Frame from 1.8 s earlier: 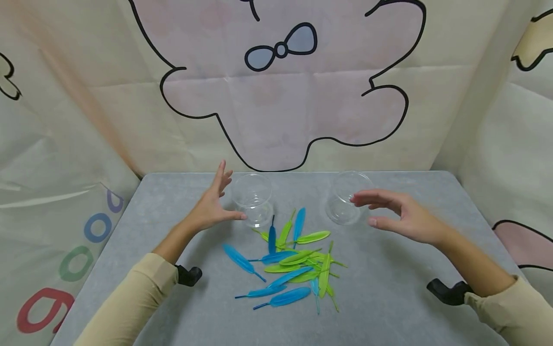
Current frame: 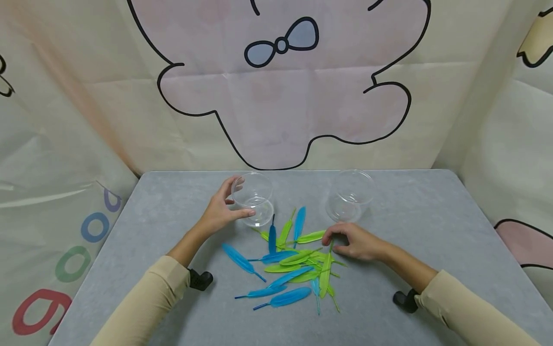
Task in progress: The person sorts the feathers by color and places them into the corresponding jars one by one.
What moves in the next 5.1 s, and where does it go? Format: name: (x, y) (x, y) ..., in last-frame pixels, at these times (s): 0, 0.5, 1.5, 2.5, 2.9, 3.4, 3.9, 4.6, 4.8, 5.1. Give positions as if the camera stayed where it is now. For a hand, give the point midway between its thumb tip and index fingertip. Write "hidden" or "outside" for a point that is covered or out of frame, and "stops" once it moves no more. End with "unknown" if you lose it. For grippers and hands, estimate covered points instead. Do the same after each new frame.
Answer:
green feather: (325, 274) (324, 273) (307, 257) (293, 192) (280, 176) (265, 181) (259, 194) (255, 202) stops
right hand: (332, 249) (331, 249) (331, 239) (323, 186) (310, 169) (292, 174) (277, 184) (294, 195) (304, 210) (315, 223)

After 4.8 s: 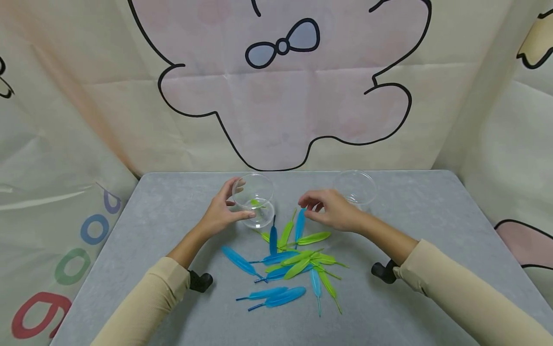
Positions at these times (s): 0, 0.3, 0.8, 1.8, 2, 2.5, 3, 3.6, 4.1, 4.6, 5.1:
green feather: (313, 238) (313, 238) (313, 238) (309, 241) (308, 241) (306, 237) (307, 219) (302, 196) (295, 175) (279, 176) (269, 183)
right hand: (305, 211) (317, 224) (321, 234) (321, 239) (321, 239) (320, 235) (320, 218) (318, 196) (312, 173) (293, 174) (280, 180)

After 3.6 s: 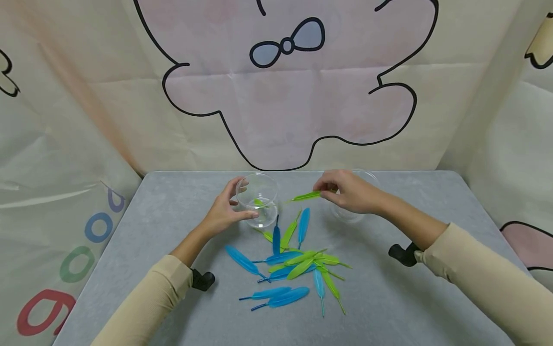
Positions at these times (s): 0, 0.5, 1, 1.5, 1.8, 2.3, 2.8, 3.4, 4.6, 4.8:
green feather: (306, 196) (299, 175) (283, 176) (272, 183) (264, 200) stops
right hand: (322, 196) (316, 173) (297, 173) (283, 179) (280, 181) (301, 204) (314, 226) (316, 249) (316, 255) (316, 256)

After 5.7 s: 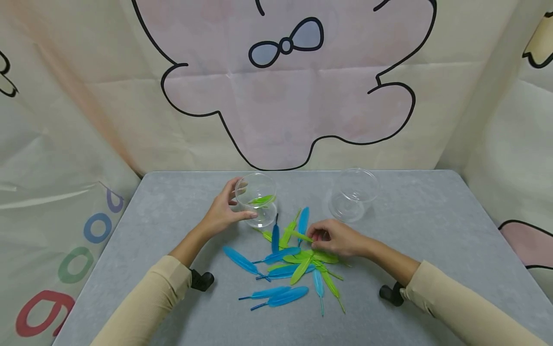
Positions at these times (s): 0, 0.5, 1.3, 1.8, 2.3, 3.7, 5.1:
green feather: (302, 236) (298, 222) (294, 187) (282, 177) (270, 194) (264, 200) hidden
right hand: (314, 245) (314, 232) (311, 197) (300, 185) (284, 188) (312, 235) (315, 255)

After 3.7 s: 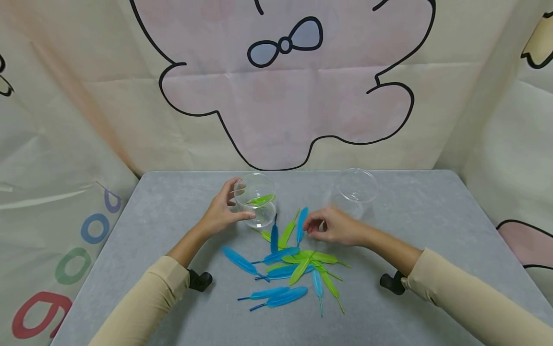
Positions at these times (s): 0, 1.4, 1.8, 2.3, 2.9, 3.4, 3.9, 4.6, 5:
green feather: (300, 270) (300, 268) (299, 266) (295, 254) (292, 224) (288, 205) (276, 188) (267, 188) (266, 195)
right hand: (311, 236) (314, 256) (315, 253) (313, 240) (309, 212) (306, 192) (297, 175) (279, 177) (276, 184)

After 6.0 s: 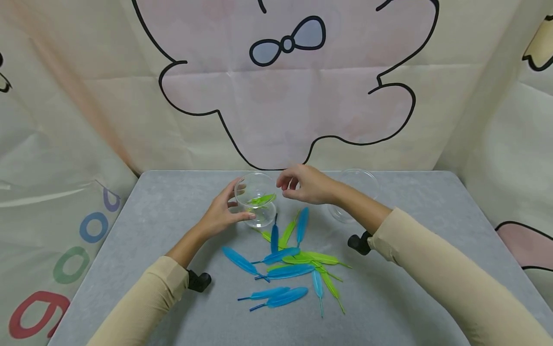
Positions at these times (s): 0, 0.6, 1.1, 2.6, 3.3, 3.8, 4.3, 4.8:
green feather: (297, 259) (297, 259) (297, 259) (300, 260) (299, 263) (298, 247) (294, 223) (287, 198)
right hand: (284, 193) (311, 232) (318, 258) (318, 263) (316, 261) (315, 249) (312, 229) (304, 207)

